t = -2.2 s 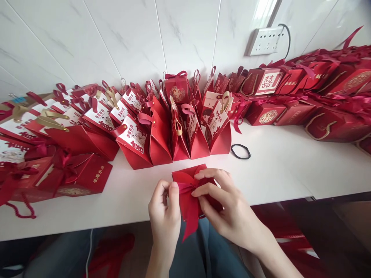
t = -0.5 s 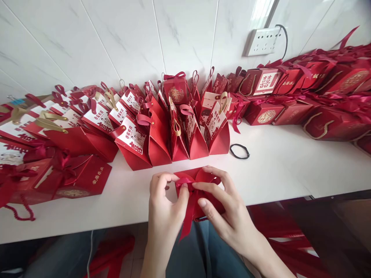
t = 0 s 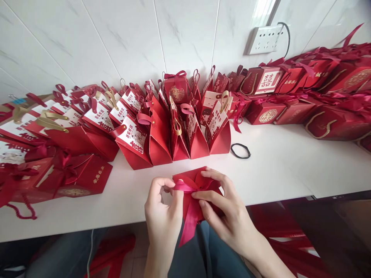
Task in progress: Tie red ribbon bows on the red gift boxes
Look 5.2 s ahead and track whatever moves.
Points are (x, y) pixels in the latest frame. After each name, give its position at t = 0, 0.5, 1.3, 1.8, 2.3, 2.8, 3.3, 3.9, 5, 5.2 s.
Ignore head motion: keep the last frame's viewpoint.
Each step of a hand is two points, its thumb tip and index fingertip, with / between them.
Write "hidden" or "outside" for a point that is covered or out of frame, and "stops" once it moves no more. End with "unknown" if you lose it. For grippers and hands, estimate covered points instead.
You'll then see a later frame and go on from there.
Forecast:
left hand: (177, 183)/(173, 189) (179, 184)/(178, 190) (176, 192)/(182, 199) (170, 181)/(164, 209) (176, 188)/(168, 210) (172, 188)/(169, 208) (180, 199)/(190, 190) (165, 193)/(172, 201) (203, 212)/(210, 211) (201, 212)/(207, 212)
right hand: (203, 200)/(192, 198) (203, 199)/(193, 198) (201, 200)/(192, 200) (202, 199)/(192, 200) (202, 199)/(193, 201) (202, 199)/(193, 200) (202, 200)/(193, 201) (203, 200)/(193, 201) (204, 203)/(199, 206) (203, 203)/(199, 205)

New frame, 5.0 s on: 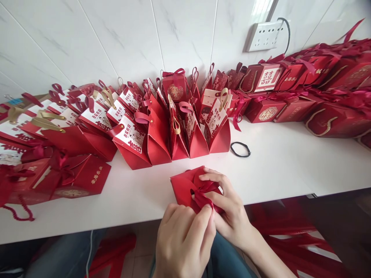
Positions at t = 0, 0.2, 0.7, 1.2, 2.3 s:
left hand: (203, 212)/(210, 210) (200, 212)/(207, 212) (171, 193)/(171, 204) (186, 176)/(186, 188) (171, 198)/(171, 181)
right hand: (204, 203)/(199, 205) (202, 202)/(198, 205) (199, 233)/(195, 208) (196, 235)/(198, 207) (202, 248)/(221, 199)

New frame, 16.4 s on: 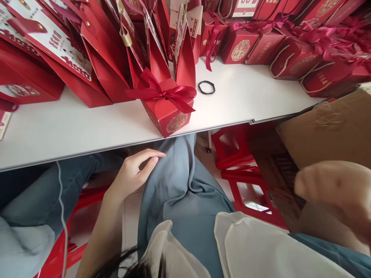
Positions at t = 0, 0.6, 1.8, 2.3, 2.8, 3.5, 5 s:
red gift box with red ribbon and gold emblem: (168, 109) (168, 109) (168, 109) (168, 109) (168, 109) (164, 114) (169, 119)
left hand: (156, 157)/(164, 157) (163, 165)/(169, 165) unknown

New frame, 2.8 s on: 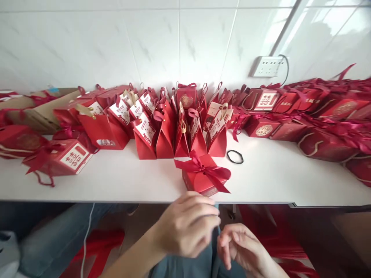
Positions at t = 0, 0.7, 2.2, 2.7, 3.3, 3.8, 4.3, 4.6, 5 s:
red gift box with red ribbon and gold emblem: (201, 175) (201, 182) (204, 186) (207, 192) (207, 187) (207, 191) (209, 188) stops
left hand: (214, 228)/(222, 225) (181, 165)/(181, 174) (128, 171)/(122, 186) (130, 163)/(124, 170) (201, 181)/(196, 163) (195, 177)/(183, 153) (202, 180)/(207, 180) stops
right hand: (231, 226)/(225, 242) (220, 186)/(218, 206) (295, 176)/(296, 193) unknown

